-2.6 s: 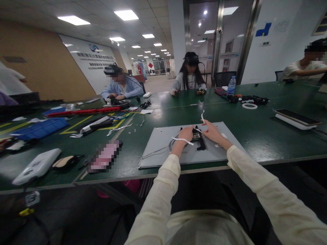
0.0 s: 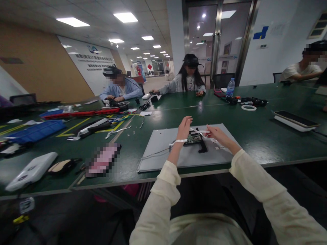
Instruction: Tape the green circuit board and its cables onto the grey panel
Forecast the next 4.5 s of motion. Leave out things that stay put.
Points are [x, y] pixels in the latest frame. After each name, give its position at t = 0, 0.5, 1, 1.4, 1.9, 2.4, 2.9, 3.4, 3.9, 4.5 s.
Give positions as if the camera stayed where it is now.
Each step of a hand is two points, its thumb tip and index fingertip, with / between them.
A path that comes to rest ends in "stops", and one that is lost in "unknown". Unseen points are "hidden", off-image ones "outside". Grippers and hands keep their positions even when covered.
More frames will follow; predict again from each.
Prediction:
white tape strip: [203, 131] [205, 142] [204, 143] [204, 144] [204, 144] [203, 144] [203, 144] [203, 144] hidden hidden
white tape strip: [179, 141] [179, 141] [179, 141] [179, 141] [179, 141] [179, 141] [179, 141] [179, 141] [179, 141] [185, 157]
left hand: [190, 121]/[193, 119] [202, 141]/[201, 147] [199, 144]/[198, 147] [199, 144]/[198, 148] [199, 144]/[198, 148] [198, 144]/[198, 148] [200, 145]/[198, 148] [200, 146]/[194, 147] [194, 148]/[191, 150] unknown
right hand: [207, 126]/[205, 135] [206, 138]/[212, 145] [206, 141]/[212, 147] [206, 140]/[211, 147] [206, 141]/[211, 147] [206, 140]/[211, 147] [206, 142]/[210, 146] [207, 143]/[214, 145] [201, 147]/[201, 147] [195, 152]/[196, 149]

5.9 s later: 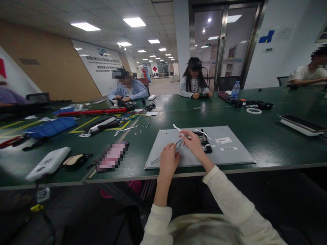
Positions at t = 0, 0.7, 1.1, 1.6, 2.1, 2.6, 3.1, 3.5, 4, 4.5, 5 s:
grey panel: [196, 146] [196, 146] [196, 146] [196, 146] [196, 146] [196, 146] [196, 146] [196, 146] [196, 146] [203, 143] [223, 137]
white tape strip: [178, 129] [180, 142] [179, 143] [179, 142] [181, 144] [181, 145] [181, 144] [183, 147] [183, 142] stops
left hand: [176, 153]/[178, 146] [174, 152]/[177, 145] [175, 151]/[176, 146] [177, 144]/[180, 137] [177, 146]/[180, 140] [176, 145]/[180, 140] [178, 145]/[181, 141] [181, 145]/[181, 140] [177, 142]/[176, 135] [171, 145]/[170, 138] [174, 146]/[173, 141]
right hand: [183, 140]/[180, 136] [184, 144]/[181, 142] [182, 145]/[179, 144] [184, 146]/[180, 147] [184, 146]/[180, 145] [183, 146]/[182, 148] [184, 150]/[182, 152] [187, 156]/[184, 157] [196, 168]/[191, 153] [196, 158]/[196, 145] [204, 138]/[210, 134]

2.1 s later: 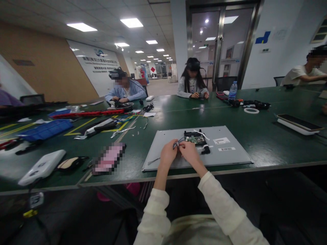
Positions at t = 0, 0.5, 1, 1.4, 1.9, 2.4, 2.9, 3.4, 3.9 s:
grey panel: [194, 148] [194, 148] [194, 148] [194, 148] [194, 148] [200, 144] [221, 137] [239, 132] [246, 131]
white tape strip: [178, 145] [178, 146] [178, 146] [180, 149] [223, 122] stops
left hand: [175, 147]/[178, 140] [174, 146]/[178, 141] [176, 146]/[179, 142] [179, 146]/[179, 141] [175, 142]/[174, 136] [169, 146]/[168, 139] [172, 147]/[171, 142] [175, 150]/[174, 145] [175, 150]/[173, 144]
right hand: [182, 147]/[178, 146] [181, 146]/[180, 149] [182, 151]/[181, 153] [185, 157]/[182, 158] [195, 169]/[189, 153] [194, 159]/[194, 145] [202, 139]/[209, 134] [215, 129]/[223, 127] [219, 128]/[223, 127]

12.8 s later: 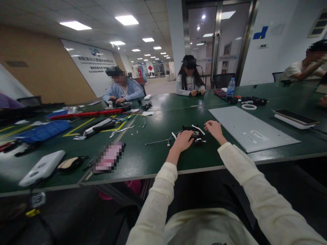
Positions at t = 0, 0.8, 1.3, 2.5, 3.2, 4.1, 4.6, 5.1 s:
green circuit board with cables: [191, 135] [190, 132] [188, 130] [186, 128] stops
white tape strip: [202, 141] [202, 141] [202, 141] [196, 131] [195, 134] [192, 129] [194, 134] [194, 134]
left hand: [193, 139]/[195, 133] [193, 137]/[195, 131] [191, 135]/[194, 129] [190, 133]/[192, 126] stops
right hand: [207, 125]/[204, 126] [205, 122]/[203, 125] [198, 130]/[201, 136] [199, 128]/[202, 130] [196, 133]/[199, 132] [199, 126]/[200, 129] [197, 131]/[200, 133] [199, 127]/[197, 126]

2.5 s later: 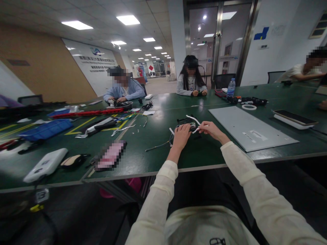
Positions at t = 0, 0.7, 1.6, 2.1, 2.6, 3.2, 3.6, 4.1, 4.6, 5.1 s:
grey panel: [249, 126] [249, 126] [249, 126] [249, 126] [249, 126] [248, 126] [242, 127] [227, 129] [212, 131] [211, 131]
green circuit board with cables: [186, 127] [186, 128] [184, 128] [185, 126] [185, 127] [185, 127] [184, 125] [185, 119] [176, 104] [175, 112]
left hand: [190, 132]/[192, 126] [190, 134]/[191, 128] [189, 132]/[189, 127] [190, 133]/[192, 127] [190, 133]/[190, 127] [190, 132]/[190, 126] [189, 131]/[190, 125] [189, 126]/[190, 120] [181, 114]/[182, 106] [180, 120]/[181, 113]
right hand: [199, 128]/[202, 129] [196, 132]/[199, 131] [199, 125]/[200, 128] [197, 131]/[200, 133] [199, 126]/[198, 125] [223, 126]/[229, 125] [220, 128]/[224, 126] [209, 134]/[211, 129] [205, 142]/[202, 134] [196, 141]/[193, 134]

